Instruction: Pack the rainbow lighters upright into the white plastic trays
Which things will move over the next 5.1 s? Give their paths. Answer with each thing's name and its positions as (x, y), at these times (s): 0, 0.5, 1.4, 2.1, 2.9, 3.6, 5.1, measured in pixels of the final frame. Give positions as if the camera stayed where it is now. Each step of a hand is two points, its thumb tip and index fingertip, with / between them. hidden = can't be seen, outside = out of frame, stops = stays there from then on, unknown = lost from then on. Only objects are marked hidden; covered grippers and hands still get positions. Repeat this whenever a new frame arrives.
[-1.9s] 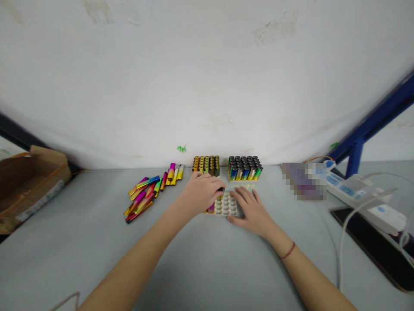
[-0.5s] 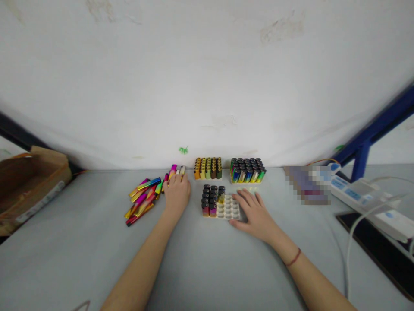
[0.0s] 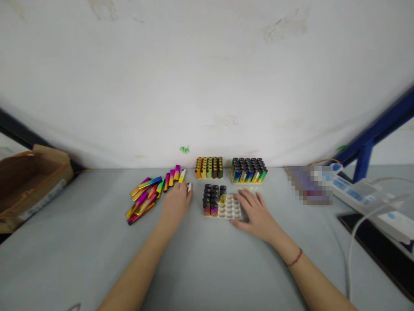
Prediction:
silver-gold lighter: (188, 187) (184, 184) (179, 197) (178, 197) (185, 186) (218, 200) hidden
left hand: (189, 189)/(188, 189) (191, 189)/(189, 189) (182, 187)/(184, 199) (180, 185)/(183, 197) (186, 181)/(189, 184) (225, 202)/(224, 196) (226, 201)/(225, 201)

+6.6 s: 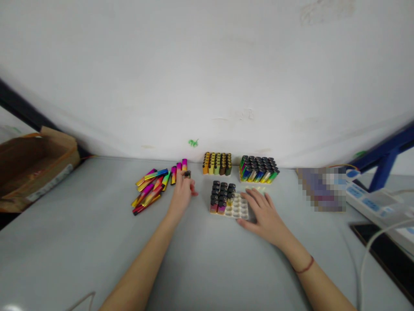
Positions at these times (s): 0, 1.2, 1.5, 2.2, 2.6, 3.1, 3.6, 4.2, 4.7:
silver-gold lighter: (187, 175) (195, 190) (194, 191) (199, 188) (202, 185) (231, 207) (231, 205) stops
left hand: (192, 179)/(190, 175) (194, 175)/(199, 189) (195, 175)/(197, 190) (198, 173)/(204, 178) (202, 184)/(202, 179) (233, 211)/(236, 207) (231, 208)/(235, 203) (227, 206)/(232, 201) (189, 177)/(186, 166)

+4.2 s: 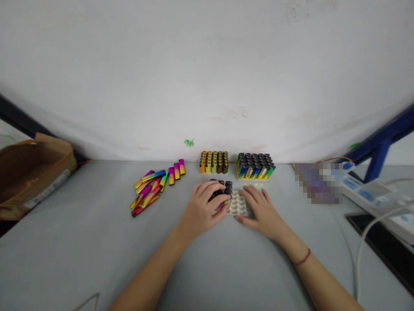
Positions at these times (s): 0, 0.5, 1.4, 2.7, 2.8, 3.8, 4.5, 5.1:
blue-gold lighter: (153, 175) (153, 175) (182, 177) (191, 190) (192, 190) (192, 188) (194, 186) (229, 206)
red-gold lighter: (150, 196) (150, 196) (180, 199) hidden hidden hidden hidden (182, 199)
magenta-gold lighter: (182, 167) (182, 167) (193, 166) stops
magenta-gold lighter: (177, 171) (177, 171) (188, 169) stops
pink-gold lighter: (171, 175) (171, 172) (185, 171) stops
magenta-gold lighter: (144, 179) (144, 179) (166, 174) (162, 176) stops
left hand: (225, 204)/(230, 199) (187, 177)/(183, 166) (183, 181)/(178, 176) (192, 176)/(196, 191) (194, 178)/(197, 192) (193, 179)/(196, 192) (195, 175)/(194, 181) (228, 209)/(230, 204)

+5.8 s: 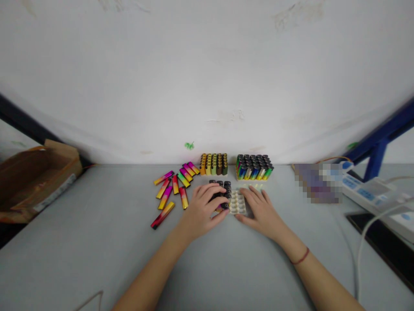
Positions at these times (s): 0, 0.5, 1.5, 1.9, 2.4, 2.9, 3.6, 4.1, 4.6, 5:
red-gold lighter: (163, 215) (163, 215) (163, 217) (171, 211) (178, 181) (188, 187) (184, 194) stops
left hand: (226, 209)/(228, 203) (225, 206)/(229, 202) (173, 211)/(168, 211) (183, 207)/(177, 205) (176, 177)/(178, 179) (192, 184)/(187, 181) (182, 179)/(189, 192) (183, 180)/(186, 194) (184, 182)/(187, 195) (185, 184)/(187, 195)

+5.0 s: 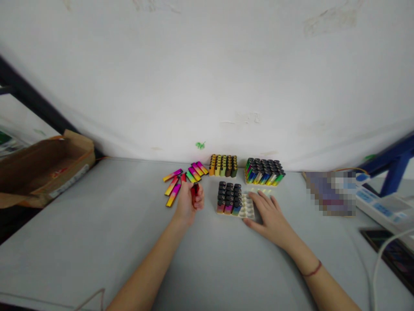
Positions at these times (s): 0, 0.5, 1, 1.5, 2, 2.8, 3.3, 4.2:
red-gold lighter: (194, 194) (197, 190) (198, 176) (247, 184) (244, 187) (244, 191) stops
red-gold lighter: (194, 198) (194, 198) (194, 198) (194, 198) (194, 198) (194, 198) (193, 195) (195, 189)
left hand: (195, 182)/(197, 194) (195, 178)/(200, 191) (204, 177)/(201, 174) (249, 188)/(249, 184) (245, 191)/(245, 188) (197, 184)/(196, 178) (198, 195)/(196, 190) (197, 192)/(195, 187)

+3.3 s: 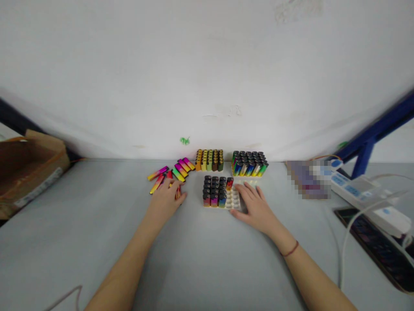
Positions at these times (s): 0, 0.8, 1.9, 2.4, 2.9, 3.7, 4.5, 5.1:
red-gold lighter: (178, 192) (178, 186) (179, 196) (180, 195) (179, 195) (183, 186) (233, 188) hidden
left hand: (185, 192)/(183, 187) (183, 188)/(181, 184) (182, 185)/(185, 194) (181, 183)/(186, 191) (182, 184)/(186, 195) (192, 182)/(190, 179) (233, 190)/(234, 188) (233, 183)/(235, 179)

